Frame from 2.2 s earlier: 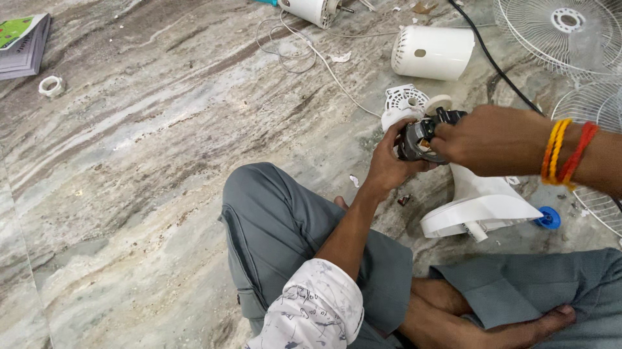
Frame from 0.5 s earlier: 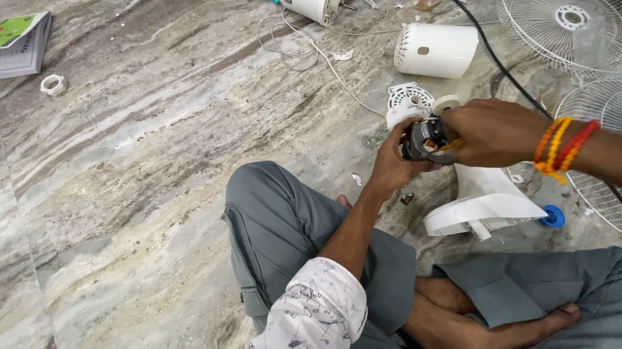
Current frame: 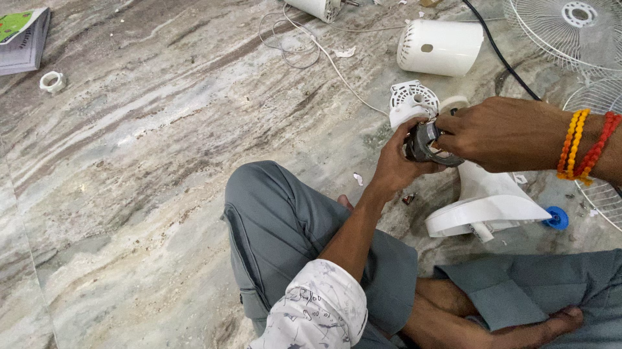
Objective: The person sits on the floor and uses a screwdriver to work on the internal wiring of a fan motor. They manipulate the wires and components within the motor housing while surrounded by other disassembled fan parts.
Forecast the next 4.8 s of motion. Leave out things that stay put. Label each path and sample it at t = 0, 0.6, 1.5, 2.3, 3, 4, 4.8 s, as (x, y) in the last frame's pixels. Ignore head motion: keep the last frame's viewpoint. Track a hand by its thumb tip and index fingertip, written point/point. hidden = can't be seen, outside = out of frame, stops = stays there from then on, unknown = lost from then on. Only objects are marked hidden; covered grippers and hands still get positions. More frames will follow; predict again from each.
right hand: (471, 145)/(452, 139) (454, 149)/(471, 149) (456, 143)/(465, 144) (468, 150)/(446, 141) (469, 159)/(462, 140) (471, 155)/(465, 146) (470, 156)/(464, 145)

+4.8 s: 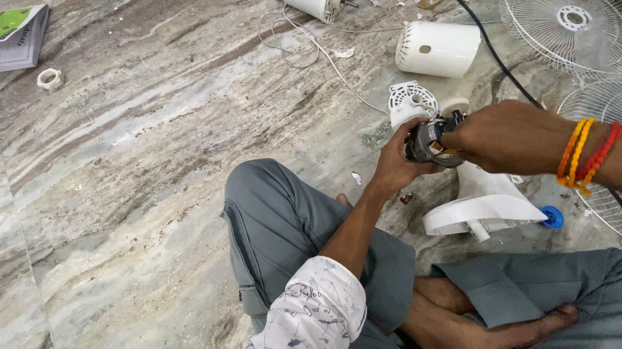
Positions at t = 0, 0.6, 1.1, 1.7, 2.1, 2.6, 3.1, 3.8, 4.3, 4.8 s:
right hand: (468, 157)/(462, 146) (445, 149)/(462, 149) (481, 148)/(461, 144) (457, 159)/(463, 144) (471, 155)/(462, 144) (459, 153)/(468, 155) (474, 157)/(458, 145) (452, 155)/(458, 143) (467, 154)/(469, 148) (463, 154)/(464, 152)

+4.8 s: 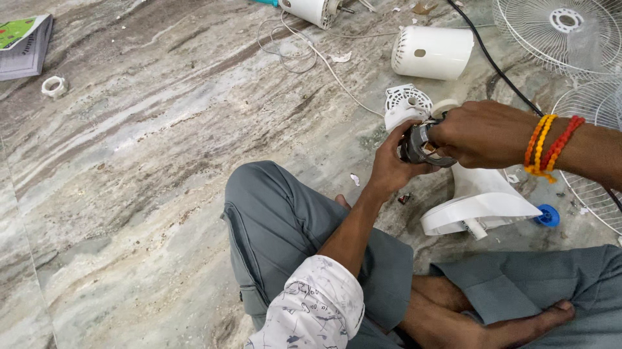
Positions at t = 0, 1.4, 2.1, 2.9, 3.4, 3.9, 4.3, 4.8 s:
fan motor with black gearbox: (424, 144) (424, 150) (422, 146) (416, 144) (425, 155) (426, 153) (414, 147) (404, 141)
yellow screwdriver: hidden hidden hidden (500, 139) (475, 147) (465, 143) (452, 133) (487, 124)
left hand: (438, 170)/(421, 122) (440, 174)/(424, 124) (435, 170)/(417, 124) (418, 174)/(403, 126) (422, 188)/(417, 135) (418, 184)/(413, 126) (426, 180)/(396, 129) (411, 165)/(385, 125)
right hand: (456, 153)/(458, 151) (455, 154)/(463, 157) (445, 152)/(449, 150) (514, 140)/(503, 150) (469, 156)/(470, 148) (453, 152)/(462, 145) (436, 134)/(451, 133) (482, 132)/(483, 132)

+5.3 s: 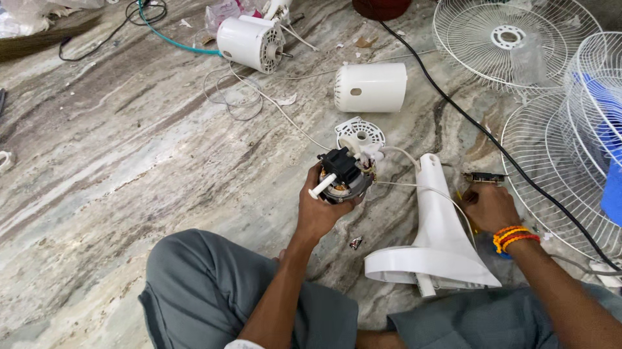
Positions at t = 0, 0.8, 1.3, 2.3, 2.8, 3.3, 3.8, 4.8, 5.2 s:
fan motor with black gearbox: (344, 175) (352, 177) (353, 178) stops
yellow screwdriver: (471, 221) hidden hidden hidden hidden hidden hidden (473, 173) (432, 166)
white plastic fan stand: (436, 236) (436, 236) (436, 236) (436, 236) (436, 236) (436, 236) (439, 236) (405, 252) (405, 252)
left hand: (359, 201)/(334, 161) (359, 206)/(339, 159) (363, 209)/(339, 159) stops
right hand: (464, 201)/(468, 196) (455, 160)/(460, 159) (417, 177)/(415, 171) (383, 186)/(380, 179) (387, 189)/(384, 180) (408, 195)/(403, 177) (453, 223)/(462, 223) (471, 175)/(480, 169) (436, 166)/(444, 142)

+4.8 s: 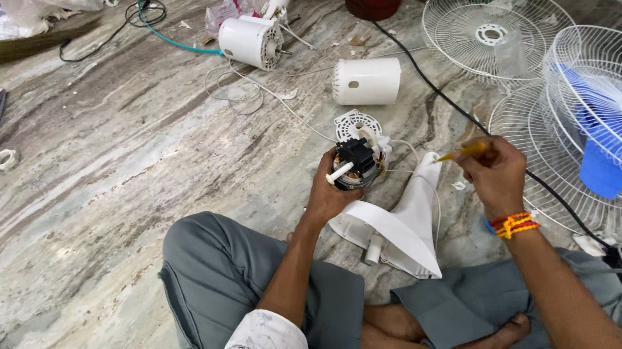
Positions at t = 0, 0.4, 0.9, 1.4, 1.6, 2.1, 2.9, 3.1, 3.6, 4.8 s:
yellow screwdriver: (461, 153) (425, 141) (404, 139) (395, 140) (391, 142) (390, 146) (388, 147) (389, 144) (392, 142) (387, 144)
right hand: (459, 155)/(467, 149) (429, 140)/(435, 120) (408, 140)/(413, 117) (393, 141)/(392, 114) (395, 134)/(390, 107) (391, 130)/(393, 115) (389, 132)/(391, 113) (392, 127)/(393, 115) (406, 134)/(394, 108) (392, 131)/(389, 115)

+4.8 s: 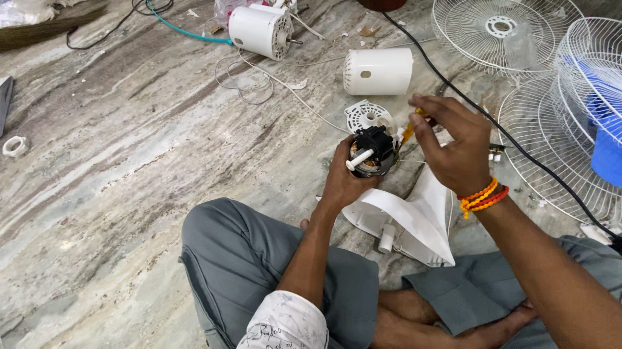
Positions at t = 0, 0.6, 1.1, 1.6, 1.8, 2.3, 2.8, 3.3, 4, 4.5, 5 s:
yellow screwdriver: (409, 130) (407, 129) (406, 133) (408, 128) (408, 137) (400, 140) (402, 135) (404, 132) stops
right hand: (414, 117)/(412, 101) (409, 117)/(410, 102) (408, 117)/(411, 105) (415, 118)/(413, 104) (406, 120)/(418, 109) (400, 127)/(397, 107) (404, 125)/(404, 105) (411, 125)/(409, 109) (410, 125)/(407, 106) (405, 126)/(408, 112) (410, 123)/(409, 108)

